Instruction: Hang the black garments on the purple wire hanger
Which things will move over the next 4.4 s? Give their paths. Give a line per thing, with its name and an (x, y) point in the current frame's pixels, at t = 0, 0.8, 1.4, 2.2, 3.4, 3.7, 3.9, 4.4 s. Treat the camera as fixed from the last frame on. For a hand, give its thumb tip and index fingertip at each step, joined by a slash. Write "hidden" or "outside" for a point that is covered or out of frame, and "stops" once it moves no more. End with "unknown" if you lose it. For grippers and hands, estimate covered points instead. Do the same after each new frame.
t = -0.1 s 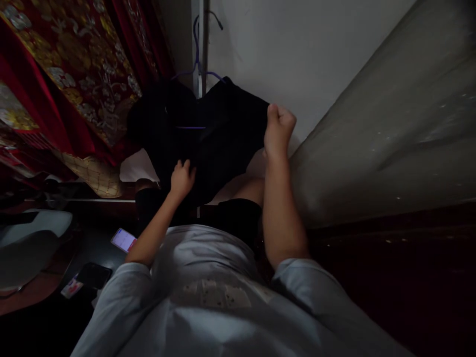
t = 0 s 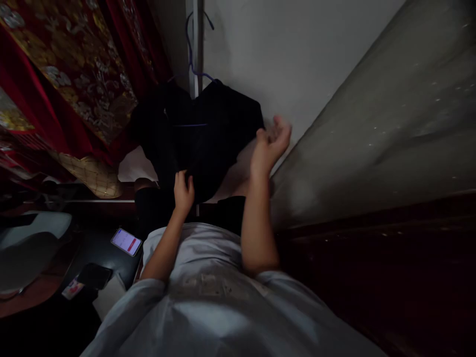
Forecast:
black garment: (201, 139) (196, 134) (195, 135) (198, 138) (181, 135) (192, 142) (197, 146) (202, 146)
left hand: (191, 175)/(190, 171) (196, 184)/(189, 173) (197, 183)/(199, 185) (196, 123)/(198, 114) (99, 86)/(115, 94) unknown
right hand: (259, 129)/(262, 125) (199, 176)/(196, 174) (202, 180)/(204, 185) (202, 100)/(205, 115) (190, 150)/(192, 156) (186, 162)/(189, 167) (212, 152)/(210, 154) (210, 154)/(224, 144)

